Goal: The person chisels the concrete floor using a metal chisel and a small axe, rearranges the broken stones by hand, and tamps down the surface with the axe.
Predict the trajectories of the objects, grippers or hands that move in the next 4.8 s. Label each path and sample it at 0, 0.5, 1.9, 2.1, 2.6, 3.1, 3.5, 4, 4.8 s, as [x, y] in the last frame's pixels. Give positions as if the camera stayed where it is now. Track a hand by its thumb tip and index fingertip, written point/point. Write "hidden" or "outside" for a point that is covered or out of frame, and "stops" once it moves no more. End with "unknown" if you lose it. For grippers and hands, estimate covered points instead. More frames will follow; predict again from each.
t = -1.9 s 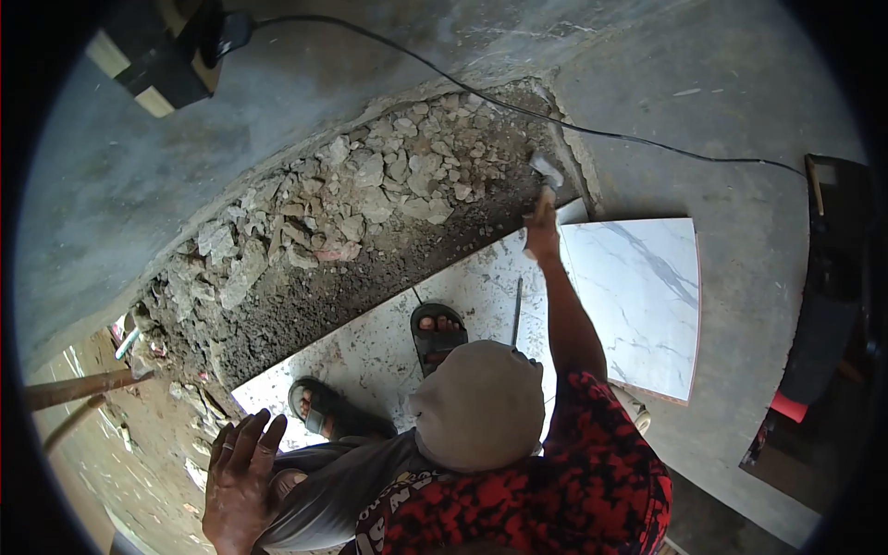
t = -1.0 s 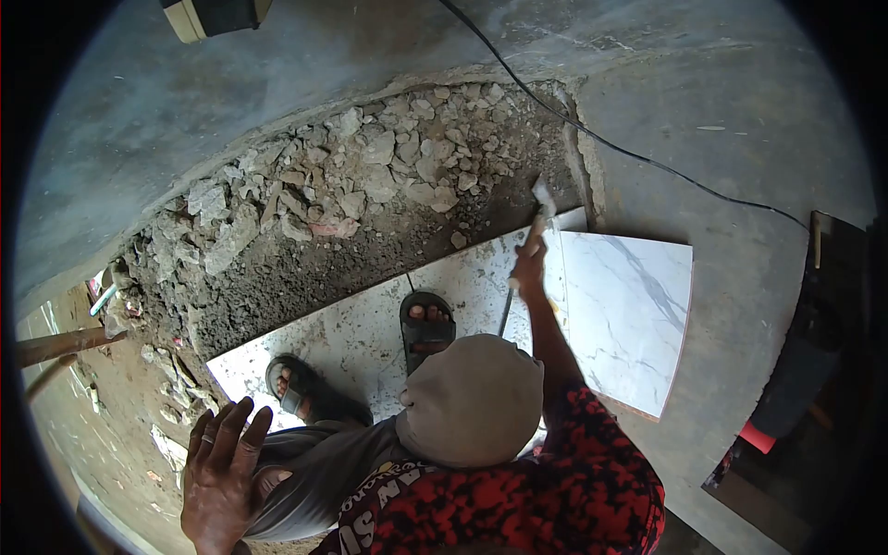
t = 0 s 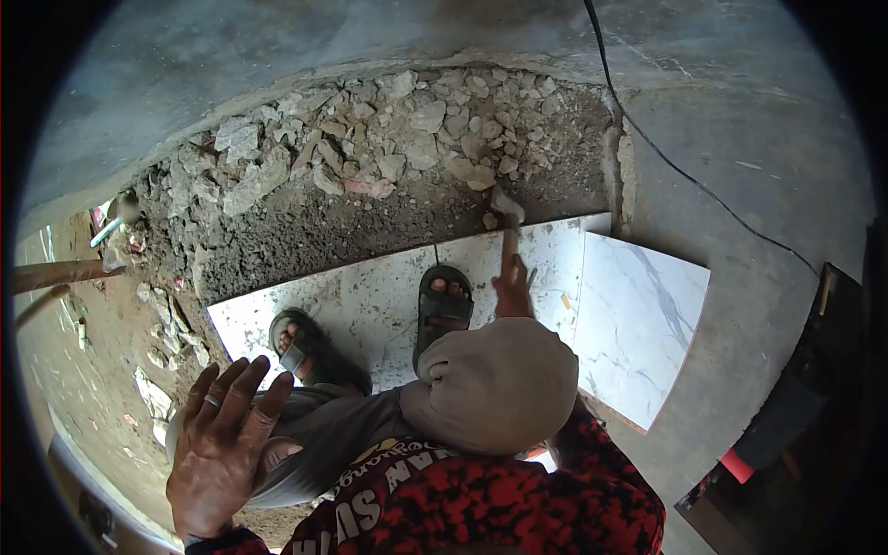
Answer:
small axe with wooden handle: [511, 237] [526, 242] [538, 235] [571, 202] [499, 181] [458, 187] [446, 144] [493, 126] [556, 138]
left hand: [304, 450]/[285, 377] [325, 446]/[309, 370] [320, 455]/[293, 384] [321, 447]/[295, 377] [306, 441]/[279, 372] [307, 449]/[283, 378] [315, 453]/[292, 386] [308, 453]/[282, 382] [324, 445]/[299, 370]
right hand: [497, 280]/[513, 258] [536, 271]/[525, 251] [525, 258]/[537, 254] [540, 224]/[560, 213] [481, 214]/[511, 186] [462, 218]/[472, 196] [451, 171]/[464, 154] [480, 163]/[500, 149] [537, 159]/[542, 160]

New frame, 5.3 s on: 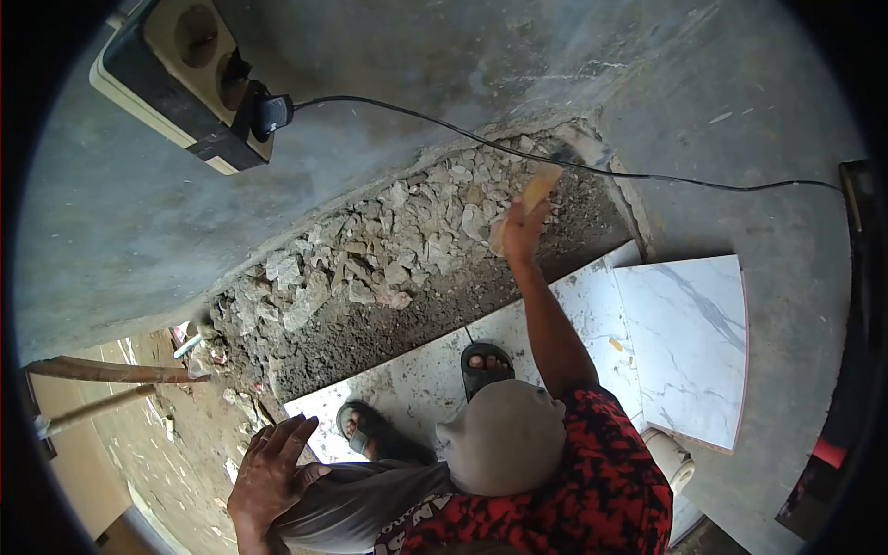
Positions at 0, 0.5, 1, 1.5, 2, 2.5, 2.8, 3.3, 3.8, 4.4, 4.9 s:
small axe with wooden handle: [542, 183] [478, 204] [502, 193] [562, 170] [551, 176] [519, 188] [508, 190] [500, 197] [495, 221] [526, 222] [508, 226]
left hand: [330, 472]/[309, 421] [335, 460]/[316, 410] [339, 455]/[320, 405] [333, 448]/[312, 402] [343, 447]/[322, 399] [343, 449]/[324, 401] [346, 445]/[327, 398] [336, 455]/[318, 409] [337, 457]/[319, 408] [337, 462]/[317, 411] [343, 462]/[326, 410]
right hand: [503, 205]/[509, 204] [480, 215]/[492, 212] [502, 204]/[503, 219] [548, 184]/[547, 199] [538, 187]/[547, 189] [514, 204]/[519, 208] [502, 208]/[512, 210] [488, 219]/[499, 223] [495, 243]/[503, 244] [520, 242]/[531, 241] [503, 245]/[507, 249]

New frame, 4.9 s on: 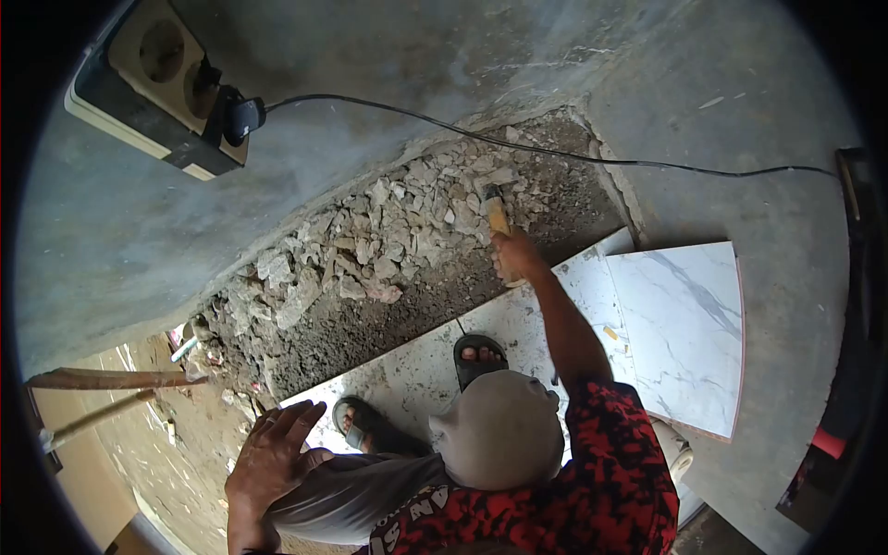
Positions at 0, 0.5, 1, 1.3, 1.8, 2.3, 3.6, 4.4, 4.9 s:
small axe with wooden handle: [497, 216] [553, 212] [567, 215] [584, 218] [567, 217] [587, 235] [538, 262] [530, 268] [543, 249]
right hand: [492, 235]/[496, 239] [540, 234]/[546, 239] [547, 231]/[554, 235] [552, 242]/[560, 247] [554, 235]/[557, 237] [558, 255]/[560, 263] [531, 288]/[530, 293] [528, 293]/[529, 297] [507, 288]/[519, 288]

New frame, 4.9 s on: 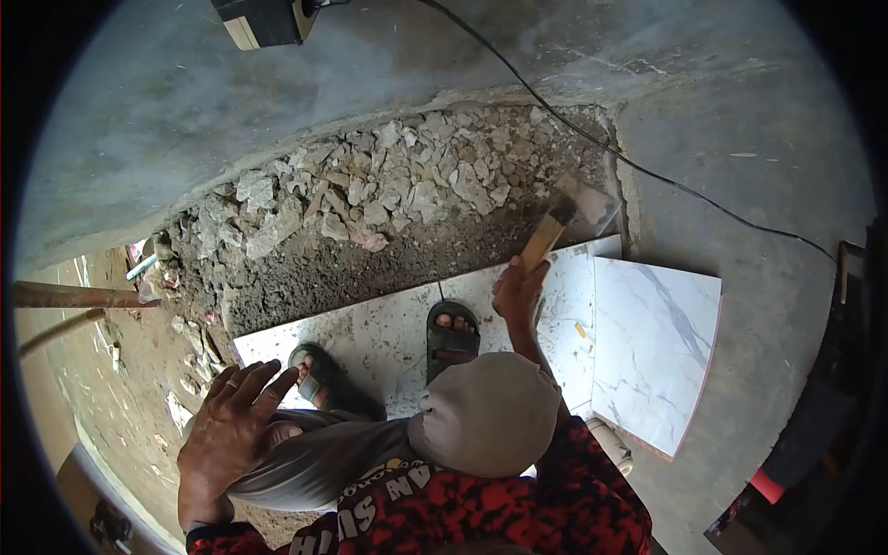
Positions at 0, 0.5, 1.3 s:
small axe with wooden handle: [548, 234] [496, 245] [486, 253]
right hand: [505, 263]/[514, 266] [489, 274]/[496, 278] [484, 282]/[484, 290]

